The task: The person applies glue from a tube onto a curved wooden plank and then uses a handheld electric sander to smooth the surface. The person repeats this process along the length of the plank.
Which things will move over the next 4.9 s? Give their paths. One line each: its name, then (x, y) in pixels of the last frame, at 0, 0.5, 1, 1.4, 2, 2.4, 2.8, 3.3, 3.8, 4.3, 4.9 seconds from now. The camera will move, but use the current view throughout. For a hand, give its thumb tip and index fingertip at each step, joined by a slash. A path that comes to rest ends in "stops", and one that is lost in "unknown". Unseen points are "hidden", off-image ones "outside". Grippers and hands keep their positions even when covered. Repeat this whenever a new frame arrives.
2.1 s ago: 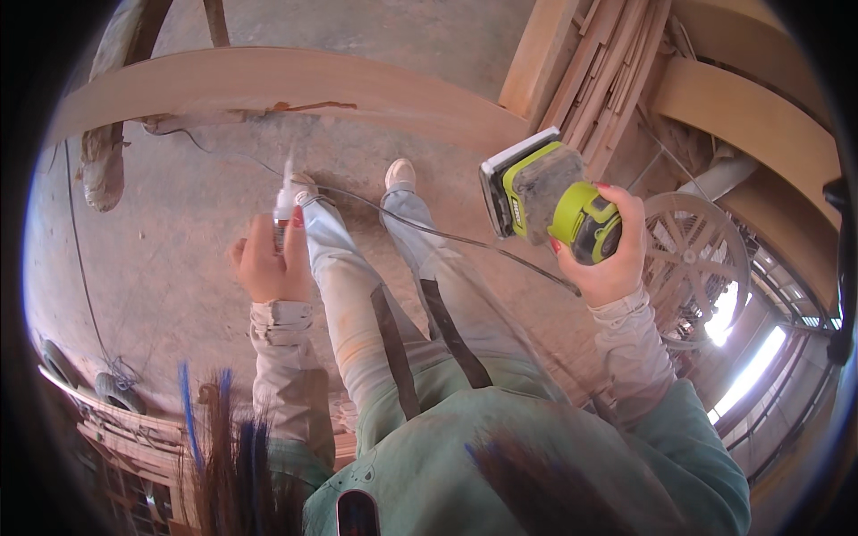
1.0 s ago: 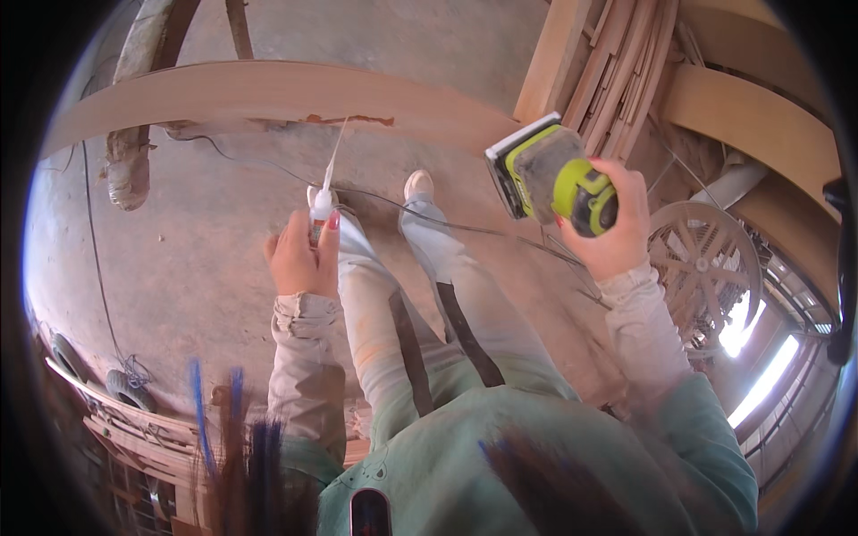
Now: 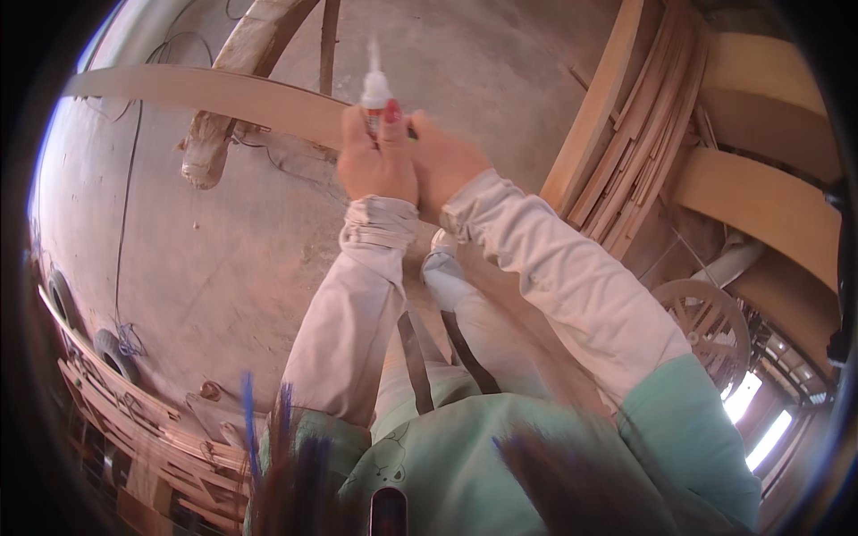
small white glue bottle with long nozzle: (375, 100) (514, 154) (426, 96) (390, 102) (478, 127) (530, 152) (501, 115) (462, 128) (484, 123) (471, 129) (456, 119)
green and grey electric palm sander: (452, 179) (461, 183) (451, 179) (443, 175) (428, 169) (467, 180) (433, 170) (410, 173) (417, 174) (414, 175) (398, 169)
left hand: (389, 103)/(389, 121) (528, 166)/(508, 161) (433, 110)/(417, 114) (406, 106)/(393, 110) (491, 135)/(472, 130) (545, 166)/(523, 155) (505, 132)/(483, 129) (473, 142)/(455, 136) (491, 143)/(470, 134) (486, 150)/(464, 136) (473, 145)/(451, 129)
right hand: (389, 182)/(384, 146) (495, 216)/(498, 178) (432, 183)/(416, 144) (417, 184)/(397, 152) (467, 200)/(458, 166) (500, 211)/(497, 174) (470, 189)/(473, 152) (452, 204)/(447, 158) (456, 201)/(458, 159) (453, 189)/(458, 156) (437, 195)/(446, 151)

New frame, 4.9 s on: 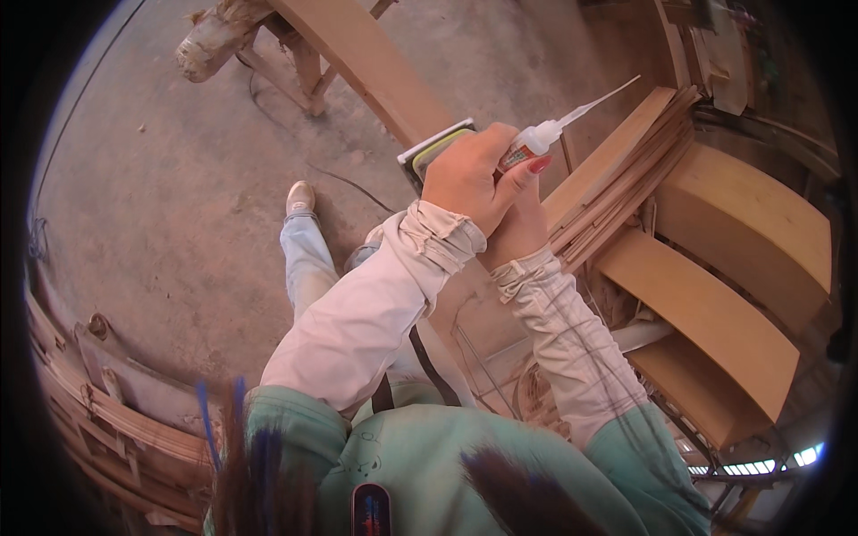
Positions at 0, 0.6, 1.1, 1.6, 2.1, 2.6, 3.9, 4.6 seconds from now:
small white glue bottle with long nozzle: (531, 143) (536, 162) (542, 172) (431, 203) (344, 231) (307, 239) (353, 216) (359, 221)
green and grey electric palm sander: (440, 158) (448, 167) (455, 174) (512, 240) (508, 242) (446, 165) (518, 266) (517, 267)
left hand: (537, 173)/(518, 148) (537, 188)/(520, 159) (540, 193)/(527, 171) (430, 221)/(423, 207) (351, 239)/(343, 232) (315, 247)/(314, 238) (361, 226)/(343, 229) (365, 228)/(344, 233)
right hand: (461, 199)/(486, 162) (462, 215)/(484, 173) (466, 220)/(487, 183) (517, 273)/(543, 230) (511, 275)/(536, 234) (441, 215)/(445, 150) (520, 301)/(549, 262) (519, 300)/(548, 263)

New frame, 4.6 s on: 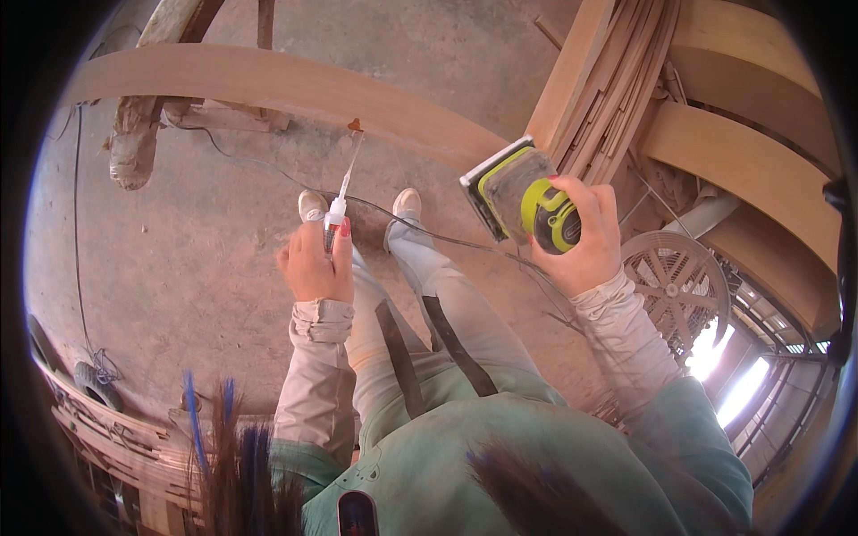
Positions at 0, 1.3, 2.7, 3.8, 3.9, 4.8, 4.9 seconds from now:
small white glue bottle with long nozzle: (334, 220) (276, 234) (429, 55) (414, 52) (416, 52) (426, 6) (395, 8)
green and grey electric palm sander: (521, 198) (378, 117) (377, 126) (360, 130) (362, 130) (354, 120) (338, 125)
left hand: (340, 225)/(326, 238) (284, 237)/(292, 241) (447, 72)/(427, 65) (424, 67)/(407, 60) (427, 68)/(410, 61) (439, 32)/(416, 37) (409, 26)/(393, 35)
right hand: (541, 235)/(555, 181) (412, 157)/(371, 90) (446, 164)/(426, 118) (430, 170)/(414, 113) (432, 172)/(417, 114) (421, 157)/(414, 74) (413, 151)/(395, 77)

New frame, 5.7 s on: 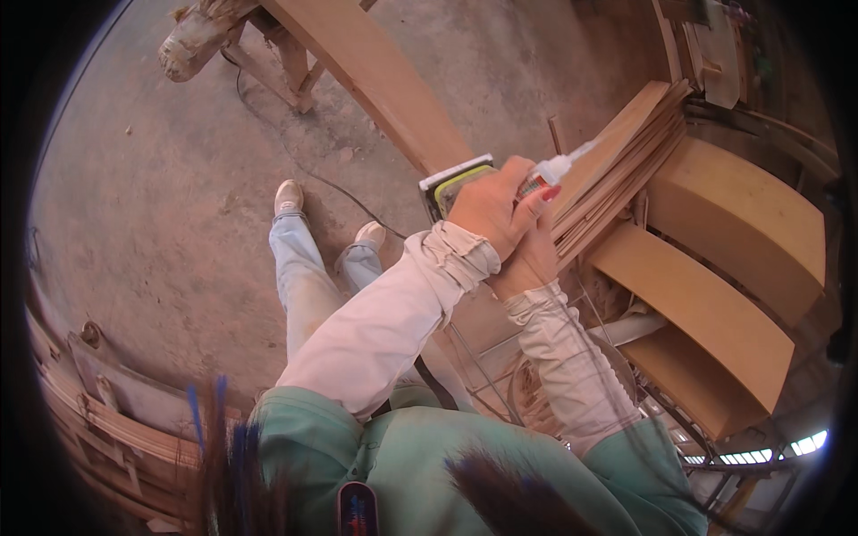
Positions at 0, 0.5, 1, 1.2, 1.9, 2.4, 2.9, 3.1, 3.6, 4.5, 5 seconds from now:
small white glue bottle with long nozzle: (546, 176) (545, 134) (522, 139) (530, 150) (370, 182) (333, 204) (360, 237) (362, 237) (367, 231) (364, 174) (552, 220)
green and grey electric palm sander: (457, 190) (444, 164) (435, 165) (443, 172) (529, 267) (503, 247) (520, 328) (516, 326) (521, 327) (481, 212) (499, 215)
left hand: (547, 195)/(533, 174) (546, 156)/(520, 144) (526, 158)/(507, 144) (531, 171)/(516, 155) (371, 197)/(370, 179) (343, 214)/(337, 200) (367, 246)/(346, 242) (368, 249)/(346, 247) (373, 243)/(350, 243) (373, 188)/(367, 175) (555, 233)/(544, 213)
right hand: (477, 236)/(501, 193) (462, 215)/(499, 163) (467, 225)/(483, 171) (471, 233)/(490, 179) (527, 289)/(563, 265) (494, 289)/(524, 248) (516, 347)/(548, 329) (511, 346)/(543, 327) (516, 347)/(549, 327) (460, 247)/(482, 198) (496, 262)/(511, 226)

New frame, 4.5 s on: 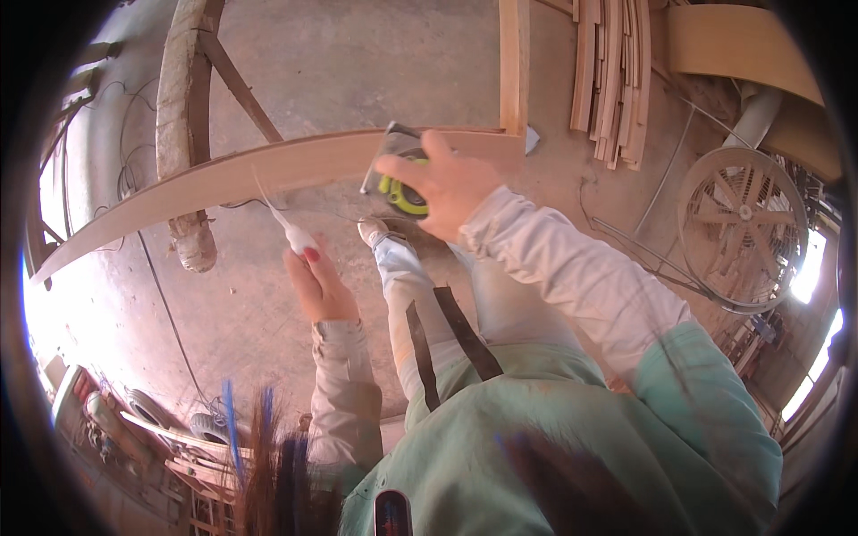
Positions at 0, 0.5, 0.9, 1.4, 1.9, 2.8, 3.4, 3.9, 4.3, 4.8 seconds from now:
small white glue bottle with long nozzle: (300, 241) (470, 112) (357, 127) (411, 116) (485, 105) (484, 111) (601, 176) (431, 244) (393, 243) (375, 239)
green and grey electric palm sander: (401, 174) (426, 156) (408, 161) (385, 168) (429, 162) (440, 151) (603, 214) (587, 226) (555, 198) (477, 184)
left hand: (306, 248)/(312, 233) (481, 122)/(462, 112) (370, 131)/(361, 127) (425, 120)/(412, 113) (489, 120)/(467, 109) (494, 121)/(476, 111) (603, 190)/(588, 178) (437, 251)/(428, 242) (401, 248)/(399, 242) (385, 245)/(387, 235)
right hand: (418, 211)/(384, 169) (473, 188)/(459, 146) (404, 192)/(383, 165) (447, 185)/(430, 160) (475, 187)/(461, 140) (493, 190)/(478, 151) (596, 232)/(609, 190) (597, 252)/(614, 214) (558, 236)/(562, 194) (482, 218)/(452, 189)

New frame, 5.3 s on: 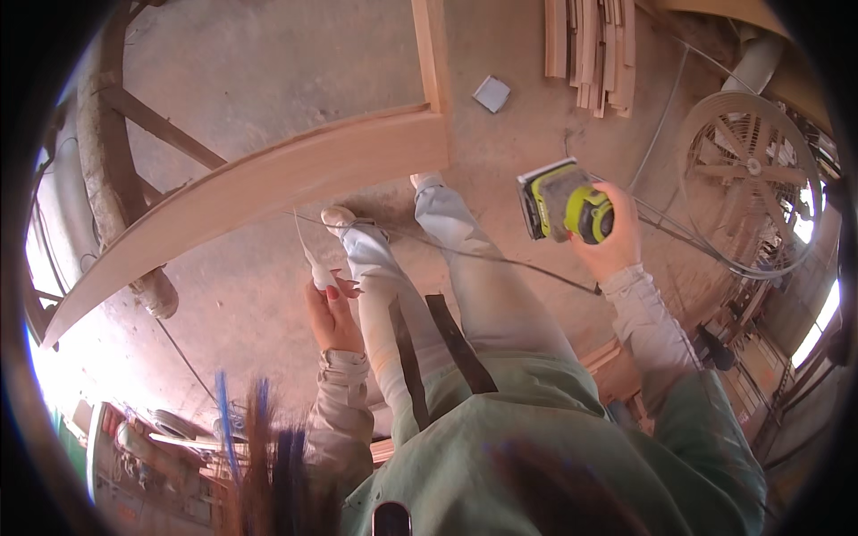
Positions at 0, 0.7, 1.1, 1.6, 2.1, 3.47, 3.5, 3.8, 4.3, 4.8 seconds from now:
small white glue bottle with long nozzle: (323, 280) (352, 258) (352, 253) (335, 256) (314, 271) (322, 116) (338, 111) (444, 94) (219, 211) (472, 132)
green and grey electric palm sander: (564, 205) (546, 217) (547, 219) (546, 218) (547, 217) (387, 127) (397, 124) (396, 144) (293, 183) (419, 165)
left hand: (329, 285)/(334, 271) (363, 263)/(353, 267) (361, 257)/(351, 261) (345, 263)/(336, 270) (321, 273)/(318, 283) (331, 120)/(331, 125) (348, 115)/(344, 120) (458, 107)/(430, 98) (232, 209)/(239, 201) (477, 149)/(454, 134)
right hand: (576, 230)/(594, 186) (560, 243)/(577, 199) (560, 244)/(576, 200) (560, 243)/(576, 198) (561, 242)/(576, 198) (379, 204)/(349, 173) (391, 201)/(361, 168) (459, 179)/(436, 136) (300, 256)/(276, 236) (475, 204)/(451, 171)

